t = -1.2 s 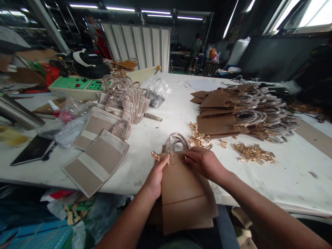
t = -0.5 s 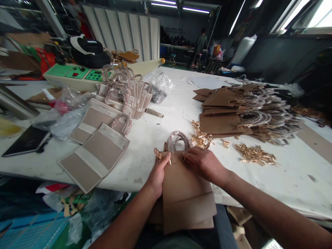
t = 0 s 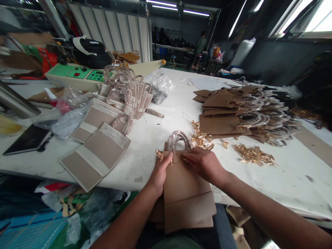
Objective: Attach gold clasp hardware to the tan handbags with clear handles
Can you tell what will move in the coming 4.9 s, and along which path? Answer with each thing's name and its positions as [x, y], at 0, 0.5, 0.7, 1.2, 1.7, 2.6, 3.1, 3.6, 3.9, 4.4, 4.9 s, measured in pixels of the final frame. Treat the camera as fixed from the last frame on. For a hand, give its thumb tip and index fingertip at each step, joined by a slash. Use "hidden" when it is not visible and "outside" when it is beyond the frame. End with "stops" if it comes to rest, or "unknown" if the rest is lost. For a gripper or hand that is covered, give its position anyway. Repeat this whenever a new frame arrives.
tan handbag panel with clear handle and beige lining: [187, 185] [189, 189] [187, 190] [132, 190] [97, 168] [103, 138] [113, 122] [101, 140] [100, 136] stops
tan handbag panel with clear handle: hidden hidden hidden [177, 163] [177, 163] [177, 163] [177, 163] [177, 163] [177, 163] [173, 178] [184, 180]
right hand: [186, 159]/[185, 160] [185, 160]/[185, 162] [185, 161]/[182, 163] [114, 231]/[118, 170] [112, 157]/[116, 153] [114, 125]/[127, 122] [119, 110]/[130, 104] [103, 131]/[126, 121] [109, 144]/[130, 127] [208, 185]/[204, 180] [213, 148]/[211, 143]

